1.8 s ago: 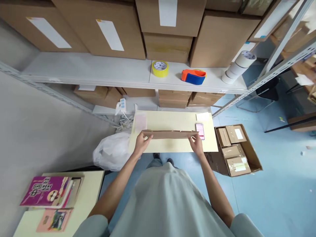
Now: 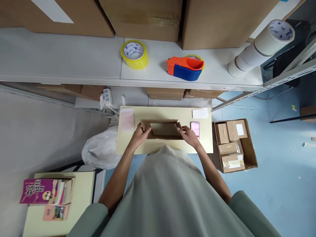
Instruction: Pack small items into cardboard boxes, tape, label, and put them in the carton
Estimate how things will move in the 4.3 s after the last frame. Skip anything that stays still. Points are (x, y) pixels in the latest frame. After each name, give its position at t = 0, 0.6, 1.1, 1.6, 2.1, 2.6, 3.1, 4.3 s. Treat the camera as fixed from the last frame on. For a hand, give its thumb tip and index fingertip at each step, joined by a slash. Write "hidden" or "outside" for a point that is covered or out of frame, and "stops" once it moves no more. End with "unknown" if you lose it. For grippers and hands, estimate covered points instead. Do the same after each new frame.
small brown cardboard box: (162, 130) (164, 129) (155, 131) (159, 132) (159, 133) (159, 131) (162, 127) (162, 129)
left hand: (150, 128)/(147, 123) (149, 140)/(151, 125) (144, 136)/(144, 124) (147, 130)/(144, 124) (145, 131)/(144, 126) (144, 132)/(143, 127) (141, 129)/(146, 121) (153, 131)/(148, 120)
right hand: (177, 128)/(179, 130) (178, 125)/(181, 120) (170, 144)/(171, 130) (179, 127)/(184, 123) (180, 134)/(181, 127) (180, 131)/(181, 127) (181, 126)/(181, 118) (172, 131)/(175, 126)

